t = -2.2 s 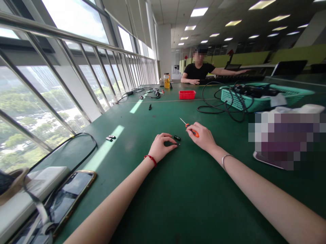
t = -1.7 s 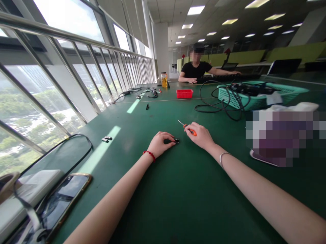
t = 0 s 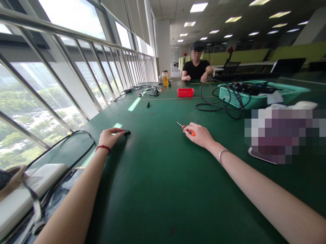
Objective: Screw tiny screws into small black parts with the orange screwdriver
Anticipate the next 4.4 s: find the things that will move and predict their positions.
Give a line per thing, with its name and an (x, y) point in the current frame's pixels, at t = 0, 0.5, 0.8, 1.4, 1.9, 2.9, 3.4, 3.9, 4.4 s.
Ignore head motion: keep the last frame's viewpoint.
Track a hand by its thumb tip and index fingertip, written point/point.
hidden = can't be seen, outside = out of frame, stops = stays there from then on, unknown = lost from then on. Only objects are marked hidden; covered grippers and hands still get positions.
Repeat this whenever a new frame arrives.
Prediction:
orange screwdriver: (187, 129) (187, 130) (187, 130) (187, 130) (187, 127) (191, 125) (191, 124) (191, 128) (191, 125)
small black plastic part: (126, 133) (126, 133) (126, 133) (126, 133) (172, 138) (173, 131) stops
left hand: (125, 132)/(123, 132) (126, 132)/(124, 133) (126, 132)/(125, 133) (126, 132)/(125, 133) (170, 138)/(171, 137) (173, 133)/(175, 133) stops
right hand: (186, 132)/(184, 134) (186, 132)/(184, 134) (186, 132)/(184, 134) (186, 132)/(184, 134) (187, 133)/(183, 126) (187, 124)/(191, 125) (188, 124)/(192, 126) (183, 126)/(188, 124) (185, 125)/(189, 125)

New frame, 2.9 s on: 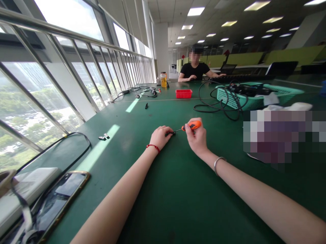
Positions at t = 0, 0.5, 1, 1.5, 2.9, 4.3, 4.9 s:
orange screwdriver: (190, 126) (190, 126) (189, 130) (190, 126) (194, 129) (191, 124) (190, 116)
right hand: (186, 125)/(189, 127) (186, 125)/(190, 127) (182, 128)/(187, 126) (183, 127)/(188, 126) (187, 125)/(191, 124) (185, 127)/(193, 121) (184, 115)/(192, 107)

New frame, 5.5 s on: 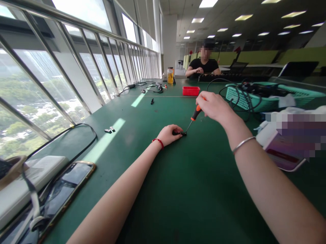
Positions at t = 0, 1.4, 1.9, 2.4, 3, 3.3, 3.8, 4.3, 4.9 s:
right hand: (197, 101)/(198, 106) (193, 101)/(196, 108) (192, 105)/(195, 106) (195, 103)/(197, 107) (194, 103)/(198, 106) (193, 105)/(198, 108) (193, 105)/(196, 108) (193, 107)/(195, 107) (188, 107)/(195, 108)

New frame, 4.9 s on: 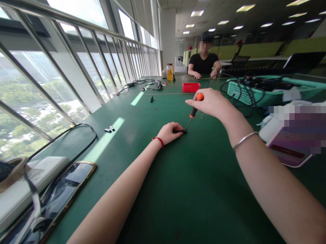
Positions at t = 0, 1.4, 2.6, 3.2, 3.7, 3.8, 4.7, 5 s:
orange screwdriver: (194, 110) (187, 111) stops
right hand: (188, 103)/(195, 105) (184, 103)/(189, 107) (178, 108)/(184, 103) (177, 103)/(186, 107) (179, 102)/(186, 103) (180, 101)/(186, 105) (179, 106)/(184, 104) (180, 104)/(185, 104)

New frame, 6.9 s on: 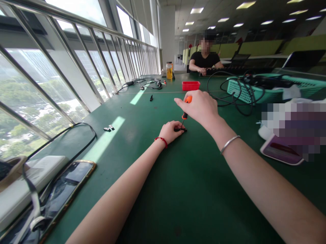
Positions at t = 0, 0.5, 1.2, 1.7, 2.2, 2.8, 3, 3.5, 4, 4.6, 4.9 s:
orange screwdriver: (185, 112) (185, 112) (184, 111) (183, 111) (182, 112) (183, 112) (192, 106) (191, 125) stops
right hand: (177, 101)/(185, 105) (178, 101)/(184, 104) (176, 102)/(183, 107) (178, 104)/(183, 105) (178, 110)/(181, 106) (178, 109)/(182, 112) (186, 97)/(189, 105) (190, 132)/(188, 131) stops

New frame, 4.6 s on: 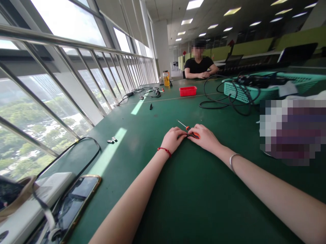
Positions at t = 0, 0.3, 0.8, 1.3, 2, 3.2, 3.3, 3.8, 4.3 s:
orange screwdriver: (190, 131) (190, 131) (190, 132) (190, 132) (190, 132) (194, 134) stops
left hand: (185, 136)/(187, 135) (186, 135)/(187, 136) (186, 137)/(185, 137) (186, 137)/(186, 136) (186, 137)/(186, 136) (183, 147)/(183, 144) (182, 147)/(182, 146) (183, 146)/(184, 147) (183, 144)/(184, 144)
right hand: (189, 137)/(188, 136) (189, 138)/(189, 137) (189, 139)/(189, 137) (189, 139)/(189, 138) (189, 138)/(189, 137) (197, 143)/(194, 142) (195, 144)/(193, 142) (192, 144)/(192, 144) (193, 141)/(193, 143)

